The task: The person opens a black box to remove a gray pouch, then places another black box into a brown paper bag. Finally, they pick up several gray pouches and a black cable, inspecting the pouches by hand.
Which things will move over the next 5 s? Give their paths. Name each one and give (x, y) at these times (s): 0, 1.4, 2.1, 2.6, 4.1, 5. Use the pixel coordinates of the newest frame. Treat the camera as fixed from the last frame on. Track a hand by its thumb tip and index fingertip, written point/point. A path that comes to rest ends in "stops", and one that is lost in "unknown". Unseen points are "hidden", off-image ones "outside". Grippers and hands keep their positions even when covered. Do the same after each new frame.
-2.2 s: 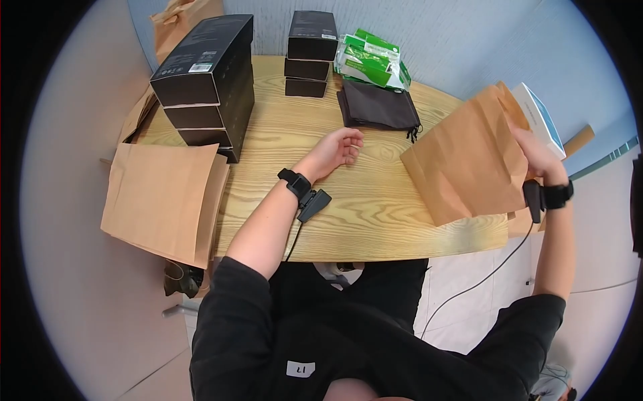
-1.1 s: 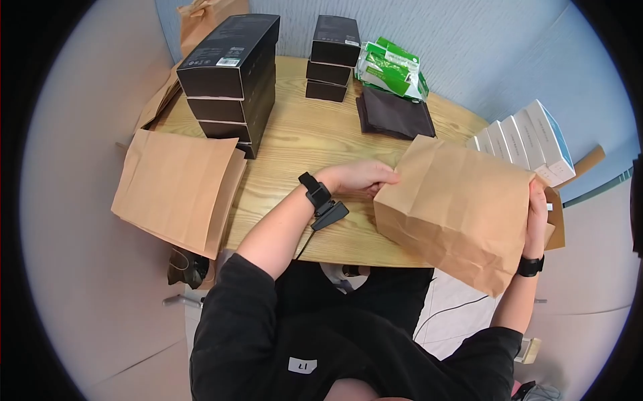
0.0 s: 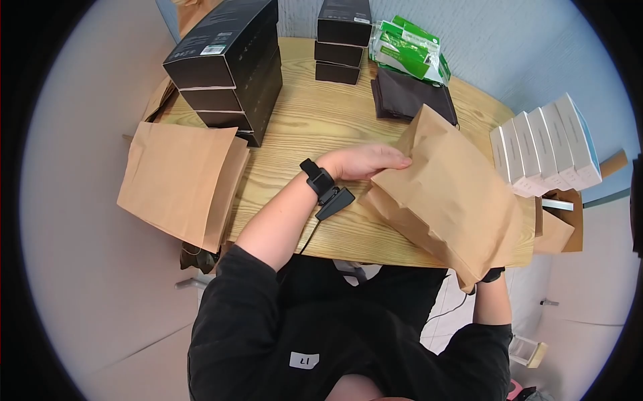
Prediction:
brown paper bag: (447, 197) hidden (473, 217) (476, 190) (494, 201) (494, 201)
black printed box sleeve: hidden hidden hidden (540, 263) (361, 130) (361, 155)
left hand: (408, 160)/(411, 171) (404, 164)/(411, 181) (408, 163)/(393, 172) (406, 150)/(393, 164) (343, 108)/(363, 118) (333, 105)/(331, 104)

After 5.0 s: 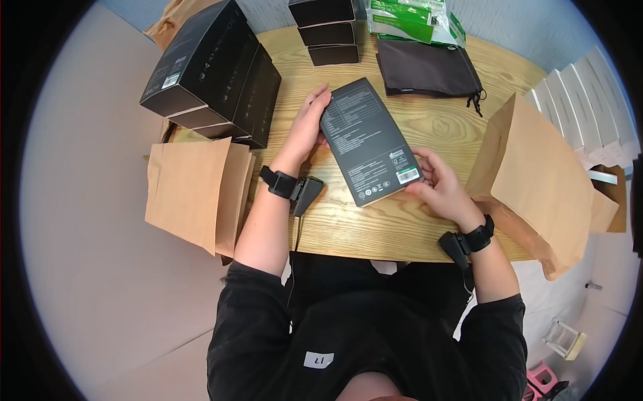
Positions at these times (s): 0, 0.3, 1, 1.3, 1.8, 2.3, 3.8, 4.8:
black printed box sleeve: (369, 141) (371, 137) (367, 136) (375, 165) (383, 168) (425, 173) (442, 155) (442, 155)
black box with hinged lid: hidden hidden hidden (345, 95) (348, 89) (325, 93) (359, 153) (359, 159)
left hand: (325, 92)/(330, 90) (326, 91)/(325, 89) (308, 87)/(330, 98) (309, 86)/(331, 95) (328, 91)/(348, 100) (284, 85)/(315, 82) (331, 95)/(344, 92) (349, 114)/(352, 93)
right hand: (406, 188)/(405, 150) (415, 177)/(410, 149) (415, 175)/(415, 173) (419, 201)/(421, 195) (421, 210)/(424, 196) (450, 219)/(459, 187) (385, 194)/(371, 194) (383, 215)/(390, 183)

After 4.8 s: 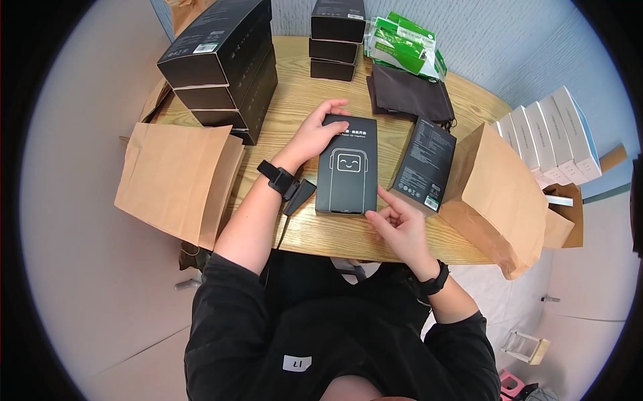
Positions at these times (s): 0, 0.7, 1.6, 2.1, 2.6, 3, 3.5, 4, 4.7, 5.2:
black box with hinged lid: (348, 165) (352, 175) (354, 179) (359, 182) (359, 184) (360, 178) (363, 179) (366, 175) (356, 175) (357, 176)
left hand: (346, 124)/(350, 106) (349, 116)/(357, 121) (333, 152)/(360, 120) (341, 164)/(361, 124) (339, 167)/(359, 131) (340, 163)/(357, 127) (343, 167)/(359, 128) (345, 163)/(359, 122) (346, 110)/(349, 125) (340, 106)/(350, 109)
right hand: (371, 214)/(377, 187) (385, 204)/(377, 193) (377, 205)/(377, 199) (384, 206)/(384, 200) (386, 209)/(385, 199) (373, 232)/(392, 200) (368, 231)/(383, 213) (375, 222)/(381, 224) (358, 194)/(362, 179) (384, 168)/(395, 173)

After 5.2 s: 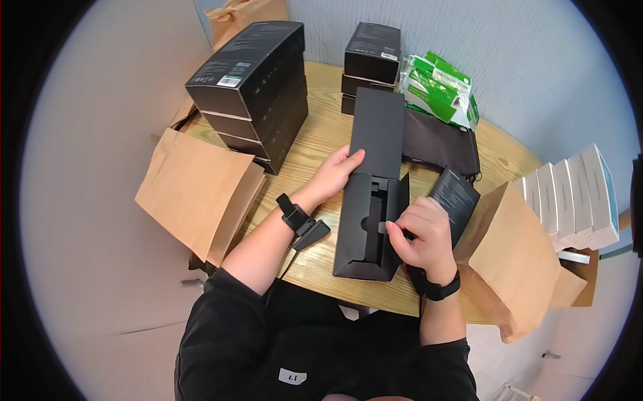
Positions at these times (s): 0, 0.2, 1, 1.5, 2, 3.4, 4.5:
black printed box sleeve: (451, 205) (451, 205) (451, 205) (451, 205) (451, 205) (455, 202) (402, 289)
gray drawstring pouch: (374, 223) (374, 223) (367, 223) (368, 225) (394, 206) (380, 160) (359, 183)
left hand: (363, 151)/(373, 154) (358, 147)/(368, 149) (349, 172)/(344, 127) (350, 172)/(366, 139) (355, 172)/(345, 119) (325, 133)/(348, 127) (327, 153)/(354, 139)
right hand: (393, 224)/(404, 232) (396, 220)/(404, 222) (365, 235)/(386, 225) (375, 227)/(387, 228) (437, 193)/(427, 193) (430, 208)/(432, 192) (392, 160)/(380, 156)

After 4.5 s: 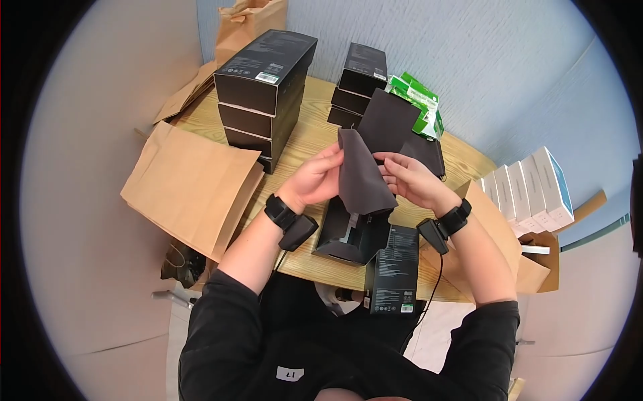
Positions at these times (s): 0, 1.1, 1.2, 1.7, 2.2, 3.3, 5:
gray drawstring pouch: (362, 176) (440, 131) (434, 127) (418, 133) (414, 151) stops
left hand: (339, 150)/(359, 141) (353, 173)/(336, 131) (355, 181)/(347, 132) (337, 161)/(346, 132) stops
right hand: (387, 159)/(372, 157) (459, 116)/(450, 116) (453, 109)/(445, 110) (434, 118)/(431, 120) (434, 146)/(443, 145) (421, 148)/(417, 147) (437, 159)/(442, 161)

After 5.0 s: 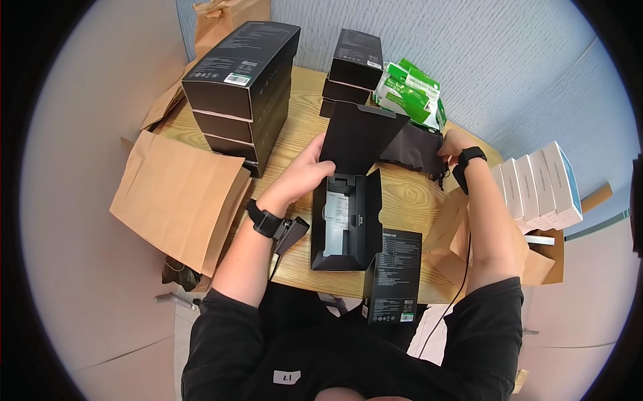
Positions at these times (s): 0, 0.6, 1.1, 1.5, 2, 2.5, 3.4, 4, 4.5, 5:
black box with hinged lid: hidden (343, 221) (344, 222) (345, 224) (355, 213) (355, 214) (355, 216) (356, 214) (355, 207) (353, 208)
right hand: (440, 153)/(445, 155) (430, 150)/(435, 145) (421, 163)/(423, 148) (378, 264)/(380, 231) (388, 253)/(392, 218) (378, 283)/(373, 266) (374, 312)/(376, 298) (374, 314)/(374, 298) (393, 322)/(389, 283) (412, 313)/(418, 284)

